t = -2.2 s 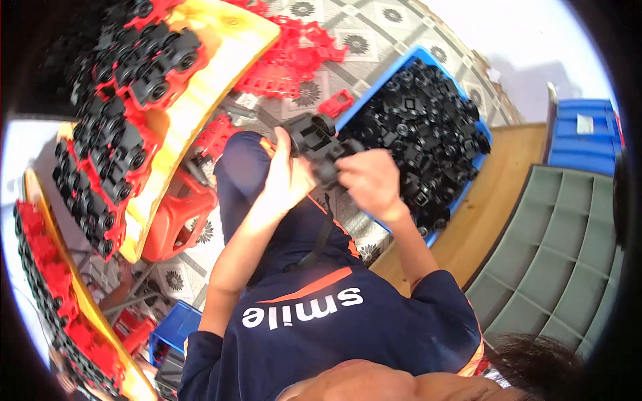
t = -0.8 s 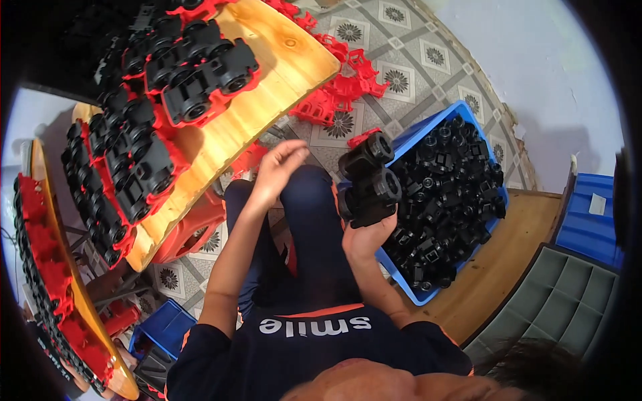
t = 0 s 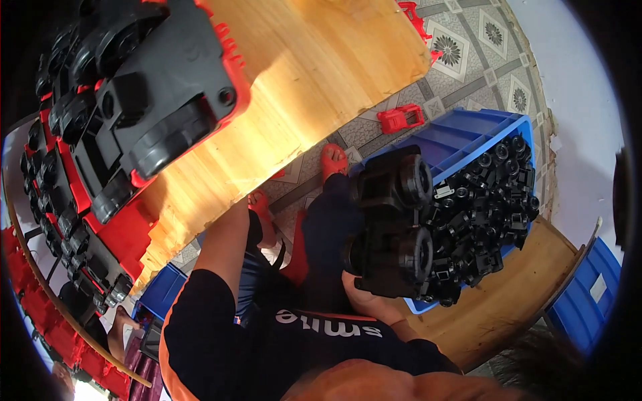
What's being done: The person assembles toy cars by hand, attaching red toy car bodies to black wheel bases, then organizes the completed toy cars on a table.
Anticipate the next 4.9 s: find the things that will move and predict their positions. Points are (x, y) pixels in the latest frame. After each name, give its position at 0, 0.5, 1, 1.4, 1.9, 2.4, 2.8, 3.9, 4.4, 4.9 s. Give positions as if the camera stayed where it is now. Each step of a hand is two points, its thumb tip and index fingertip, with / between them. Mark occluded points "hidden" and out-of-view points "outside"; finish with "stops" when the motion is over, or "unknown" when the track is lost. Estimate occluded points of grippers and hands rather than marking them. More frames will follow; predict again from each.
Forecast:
black wheel base: (391, 221) (373, 226) (478, 309) (494, 283) (475, 247) (474, 253) (460, 297) (318, 400) (303, 365) (313, 367)
red toy car body: hidden (267, 139) (325, 137) (354, 132) (424, 228) (439, 230) (369, 244) (288, 301) (274, 336) (305, 341)
red toy car body: hidden hidden (331, 73) (347, 68) (409, 203) (446, 206) stops
left hand: (242, 168)/(233, 165) (255, 138)/(251, 139) (319, 142)/(315, 137) (354, 143)/(346, 142) (414, 230)/(407, 226) (407, 253)/(408, 244) (353, 274)/(353, 272) (250, 308)/(253, 246) (260, 324)/(253, 267) (310, 331)/(268, 279)
right hand: (362, 270)/(348, 260) (380, 238)/(396, 220) (473, 297)/(479, 291) (485, 264)/(496, 255) (479, 237)/(479, 228) (470, 251)/(475, 243) (453, 272)/(464, 261) (343, 355)/(346, 371) (314, 343)/(315, 353) (330, 339)/(361, 312)

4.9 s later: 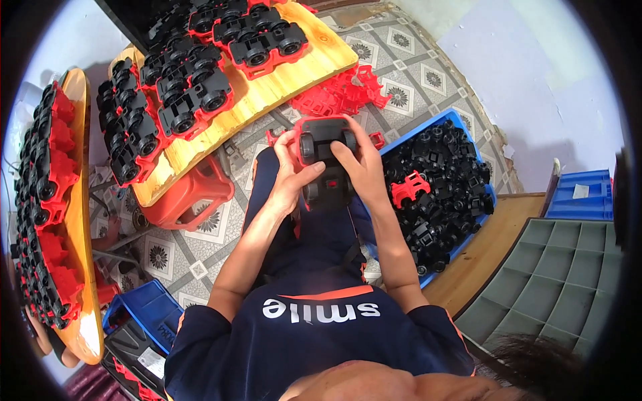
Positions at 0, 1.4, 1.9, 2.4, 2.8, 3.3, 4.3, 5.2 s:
black wheel base: (326, 160) (331, 6) (289, 1) stops
red toy car body: (319, 155) (330, 21) (292, 18) (268, 14) stops
red toy car body: (409, 188) (409, 188) (409, 188) (409, 188) (405, 193) (371, 162) (345, 179) (259, 197)
black wheel base: hidden hidden hidden hidden hidden hidden (391, 171) (297, 177)
left hand: (321, 163)/(297, 131) (343, 194)/(337, 171) (325, 186)/(321, 169) (315, 187)/(315, 170) (323, 189)/(322, 173) (373, 162)/(364, 142) (342, 149)/(365, 151) (244, 173)/(271, 165)
right hand: (335, 144)/(349, 119) (357, 11)/(356, 14) outside/(310, 5) (419, 133)/(416, 145) (403, 193)/(405, 195) (377, 190)/(377, 178) (412, 195)/(408, 170) (313, 193)/(311, 177)

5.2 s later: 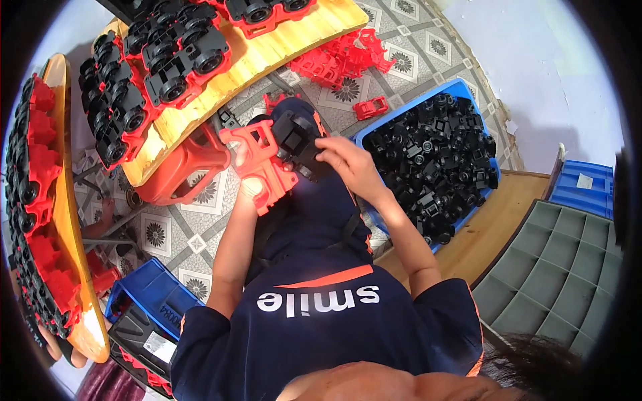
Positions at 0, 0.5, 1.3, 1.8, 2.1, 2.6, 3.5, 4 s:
red toy car body: (259, 165) (261, 162) (282, 138) (285, 144) (286, 142) (311, 136) (341, 87) (382, 65)
black wheel base: (303, 143) (302, 145) (328, 145) (307, 136) (309, 136) (320, 141) (351, 94) (392, 67)
left hand: (242, 141)/(272, 131) (240, 139)/(269, 124) (256, 115)/(274, 108) (269, 117)/(286, 108) (262, 117)/(285, 101) (297, 134)/(285, 100) (294, 87)/(303, 72) (308, 23)/outside
right hand: (321, 160)/(318, 143) (321, 148)/(316, 135) (348, 171)/(346, 154) (324, 169)/(319, 152) (323, 167)/(319, 150) (336, 126)/(346, 104) (373, 108)/(381, 87) (412, 85)/(411, 75)

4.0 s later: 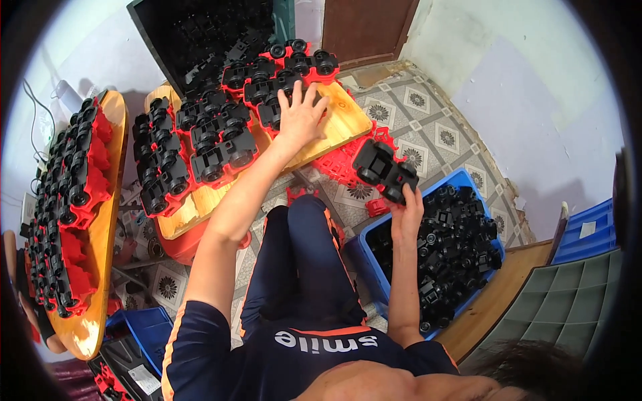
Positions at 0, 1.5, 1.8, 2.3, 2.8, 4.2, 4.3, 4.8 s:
red toy car body: (379, 168) (331, 98) stops
black wheel base: (386, 170) (330, 85) stops
red toy car body: (378, 207) (378, 207) (378, 207) (385, 202) (381, 187) (343, 224) (343, 225) (353, 227)
left hand: (323, 130)/(327, 95) (327, 229)/(330, 214) (332, 230)/(336, 222) (326, 228)/(332, 221) (337, 191)/(331, 171) (316, 211)/(335, 207) (318, 211)/(334, 207) (326, 211)/(341, 210)
right hand: (406, 184)/(406, 174) (438, 196)/(433, 196) (374, 165)/(374, 166) (375, 192)/(385, 198) (390, 189)/(386, 187) (446, 276)/(449, 273) (439, 286)/(441, 280) (446, 291)/(449, 290)

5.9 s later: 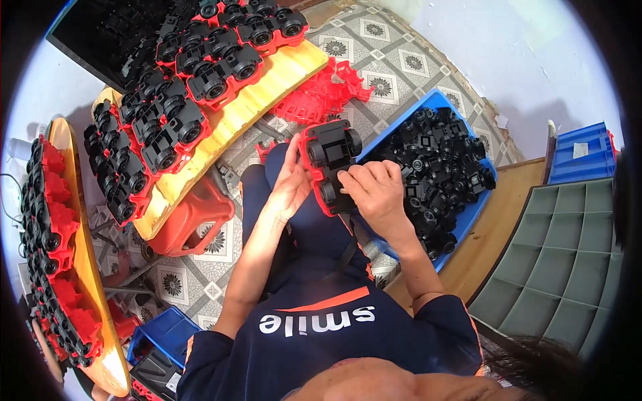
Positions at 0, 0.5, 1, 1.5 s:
red toy car body: (316, 172) (323, 172) (310, 154) (317, 129)
black wheel base: (334, 165) (329, 180) (317, 152) (333, 134)
left hand: (311, 167)/(301, 133) (329, 179)/(302, 135) (276, 153)/(289, 125) (293, 164)/(256, 127)
right hand: (347, 192)/(344, 175) (332, 150)/(329, 132) (336, 175)/(336, 144) (352, 154)/(354, 127)

